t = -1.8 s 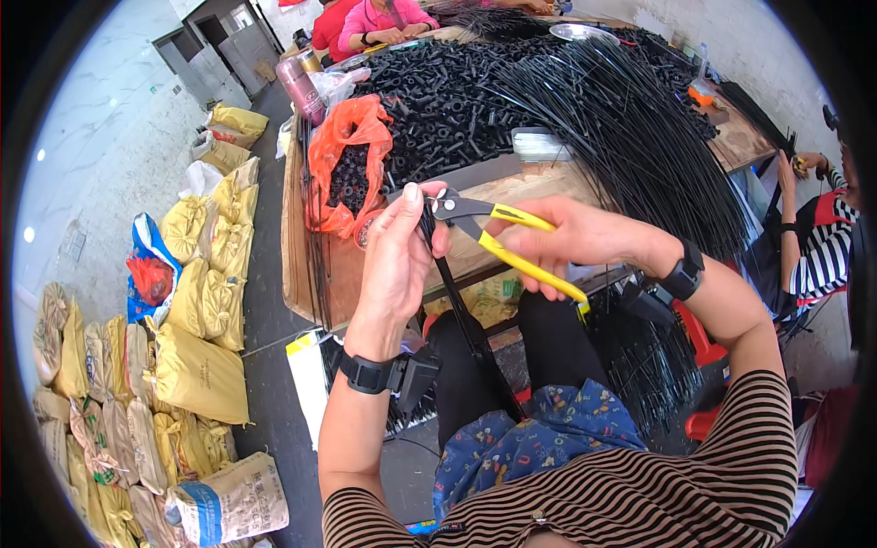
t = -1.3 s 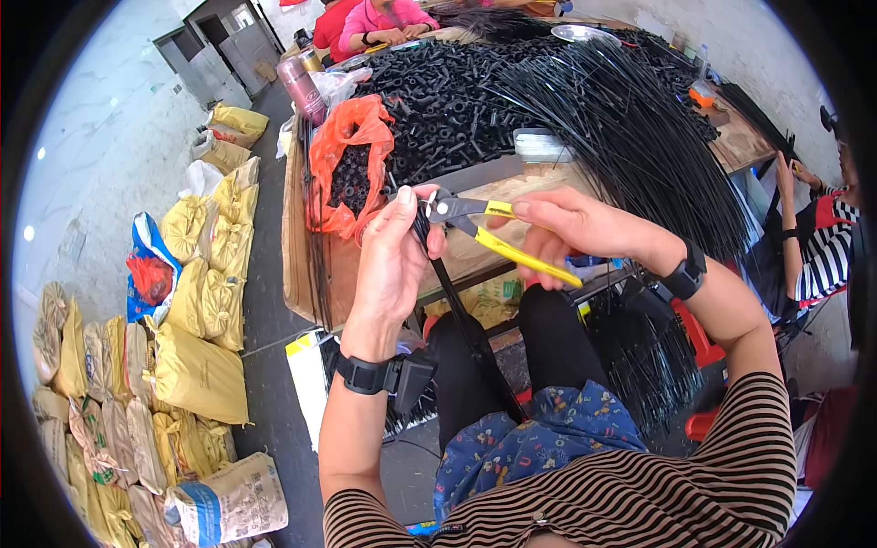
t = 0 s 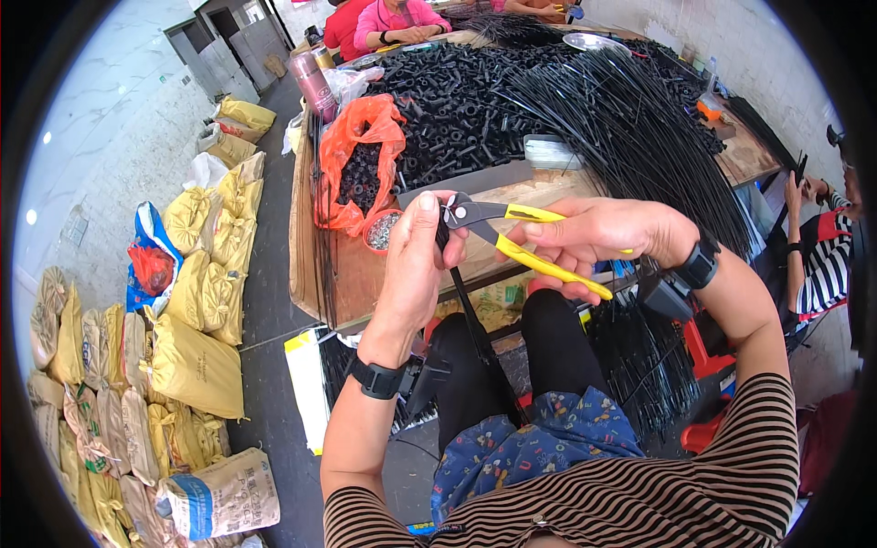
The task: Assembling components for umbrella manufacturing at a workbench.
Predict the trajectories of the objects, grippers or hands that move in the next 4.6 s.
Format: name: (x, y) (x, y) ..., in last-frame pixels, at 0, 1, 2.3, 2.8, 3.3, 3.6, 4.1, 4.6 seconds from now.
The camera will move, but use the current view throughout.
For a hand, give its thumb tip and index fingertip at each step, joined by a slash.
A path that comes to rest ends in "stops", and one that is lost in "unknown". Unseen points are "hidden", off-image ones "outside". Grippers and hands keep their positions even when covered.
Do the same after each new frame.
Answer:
yellow-handled pliers: (523, 234) (379, 220) (385, 206) (420, 186) (441, 178) (443, 177) (438, 180) (468, 205)
black umbrella rib assembly with hub: (473, 318) (403, 342) (411, 331) (441, 314) (454, 310) (455, 311) (455, 313) (448, 320)
left hand: (424, 195)/(461, 199) (325, 262)/(357, 258) (343, 248)/(372, 240) (379, 216)/(409, 205) (396, 206)/(426, 191) (396, 207)/(427, 192) (400, 205)/(431, 193) (387, 210)/(429, 208)
right hand: (523, 233)/(516, 264) (408, 229)/(403, 221) (383, 231)/(381, 224) (415, 217)/(400, 206) (426, 215)/(412, 208) (424, 215)/(414, 205) (427, 216)/(424, 199) (466, 209)/(475, 231)

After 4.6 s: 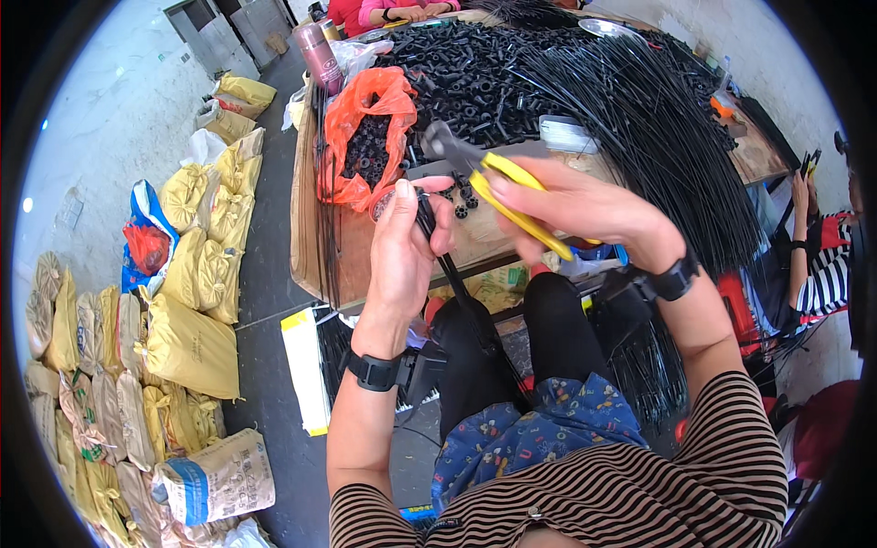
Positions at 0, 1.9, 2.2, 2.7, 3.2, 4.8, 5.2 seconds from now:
yellow-handled pliers: (496, 179) (541, 196) (576, 182) (582, 196) stops
black umbrella rib assembly with hub: (465, 301) (470, 299) (408, 297) (246, 403) (319, 414) (391, 457) (363, 398)
left hand: (404, 182)/(447, 181) (471, 250)/(476, 239) (480, 322)/(482, 328) (263, 390)/(284, 404) (332, 410)/(342, 421) (378, 414)/(381, 424) (362, 369)/(356, 378)
right hand: (492, 183)/(497, 208) (531, 220)/(546, 219) (568, 197)/(586, 184) (480, 220)/(485, 187) (487, 290)/(476, 256) (429, 304)/(409, 281) (523, 296)/(512, 283)

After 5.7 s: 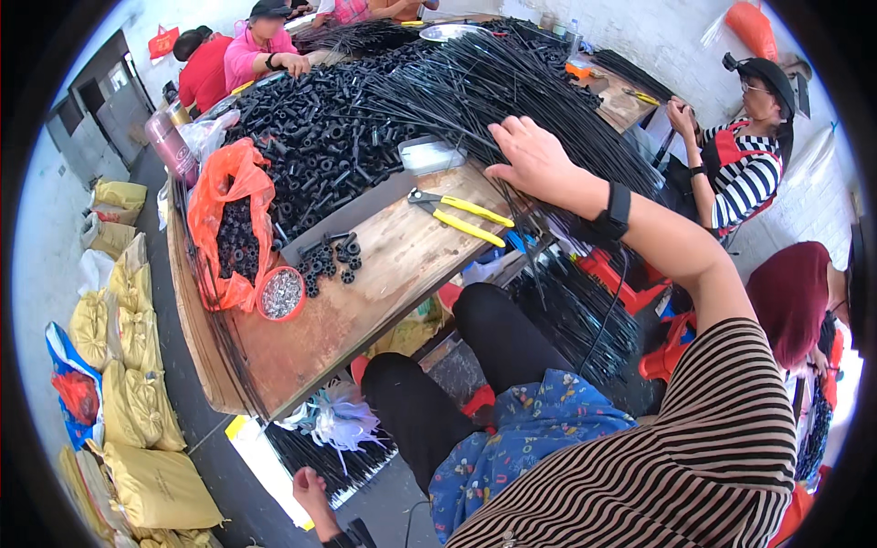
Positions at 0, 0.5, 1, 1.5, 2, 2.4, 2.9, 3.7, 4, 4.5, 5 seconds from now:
bunch of loose black umbrella ribs: hidden hidden (475, 156) (532, 120) (531, 170) (557, 154) (529, 172) (488, 178) (476, 178) (473, 174) (468, 172)
left hand: (308, 468)/(309, 467) (362, 423)/(360, 416) (484, 241)/(478, 238) (441, 130)/(428, 147) (373, 113)/(386, 119) (369, 94)/(377, 113) (426, 180)/(411, 179) (480, 183)/(470, 182) (478, 151)/(501, 175) (476, 165)/(484, 176) (483, 161)/(479, 170)
right hand: (490, 168)/(497, 142) (475, 172)/(482, 165) (468, 156)/(481, 171) (536, 123)/(536, 142) (582, 183)/(578, 198) (581, 162)/(585, 187) (534, 169)/(545, 179) (509, 160)/(516, 155) (491, 177)/(487, 171) (495, 166)/(513, 160) (527, 135)/(542, 105)

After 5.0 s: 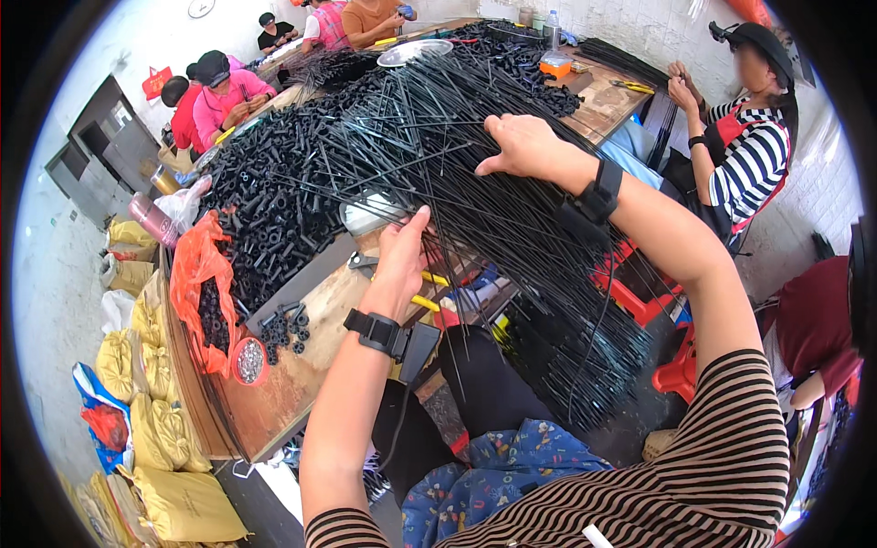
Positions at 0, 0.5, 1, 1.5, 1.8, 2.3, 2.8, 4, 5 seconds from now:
bunch of loose black umbrella ribs: (415, 223) (416, 240) (420, 237) (412, 248) (413, 248) (419, 242) (418, 248) (390, 228) (365, 247)
left hand: (429, 209)/(428, 218) (431, 236)/(433, 233) (425, 232)/(433, 240) (422, 241)/(431, 246) (421, 243)/(430, 245) (429, 236)/(433, 242) (425, 237)/(430, 240) (385, 208)/(398, 215) (376, 226)/(379, 238)
right hand: (481, 168)/(496, 129) (464, 187)/(462, 176) (445, 215)/(459, 207) (547, 130)/(548, 127) (519, 131)/(518, 122) (472, 143)/(473, 111) (427, 44)/(439, 59) (420, 222)/(450, 216) (442, 241)/(449, 225)

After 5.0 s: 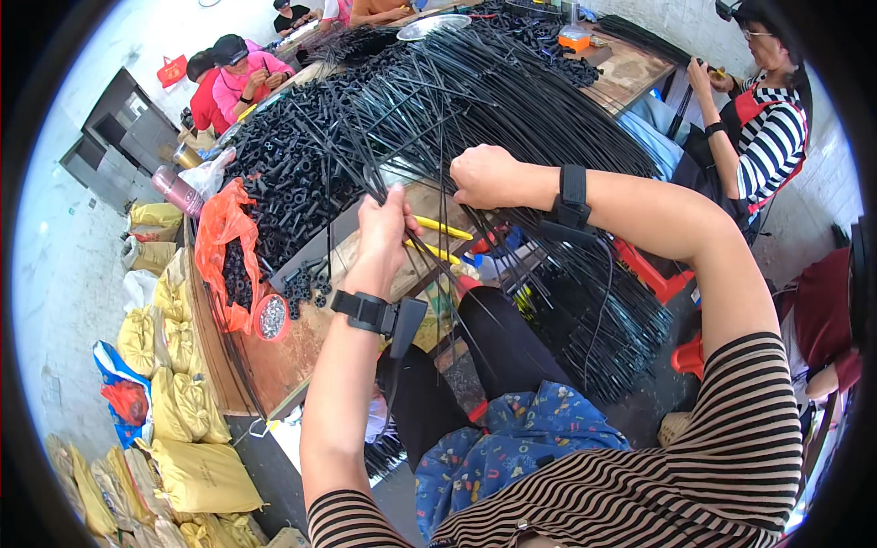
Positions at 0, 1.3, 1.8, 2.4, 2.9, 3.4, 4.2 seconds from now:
bunch of loose black umbrella ribs: (389, 203) (299, 180) (392, 175) (519, 163) (513, 156) (485, 148) (337, 195)
left hand: (400, 182)/(404, 194) (284, 107)/(310, 119) (413, 141)/(403, 159) (530, 169)/(513, 164) (521, 167)/(510, 154) (506, 159)/(497, 141) (351, 126)/(353, 140)
right hand: (465, 198)/(472, 183) (433, 202)/(434, 190) (442, 192)/(457, 188) (458, 189)/(456, 186) (448, 197)/(444, 196) (446, 206)/(441, 203) (517, 129)/(532, 146)

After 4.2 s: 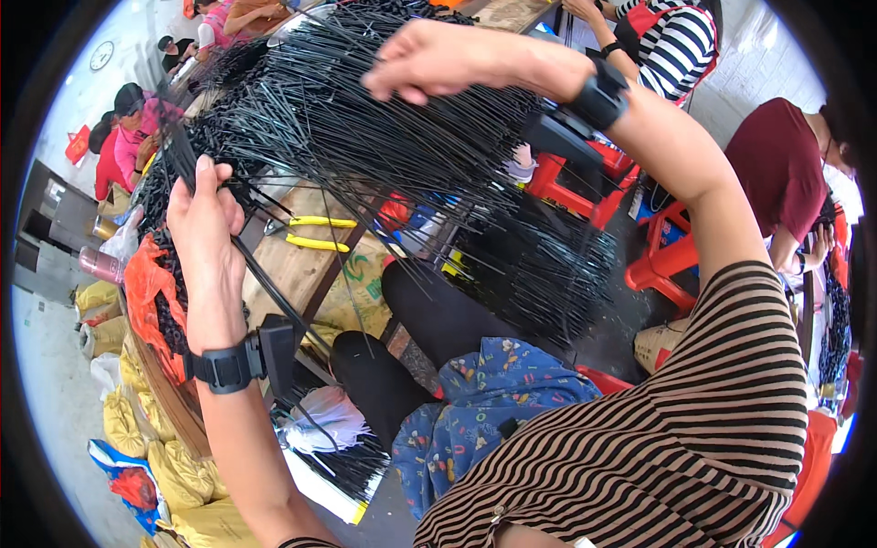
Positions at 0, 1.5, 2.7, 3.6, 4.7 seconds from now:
bunch of loose black umbrella ribs: (219, 219) (191, 244) hidden (163, 217) (155, 265)
left hand: (214, 150)/(221, 162) (172, 219)/(205, 210) outside/(238, 540) (155, 215)/(172, 221) (129, 224)/(139, 227)
right hand: (371, 96)/(394, 108) (263, 242)/(248, 245) unknown

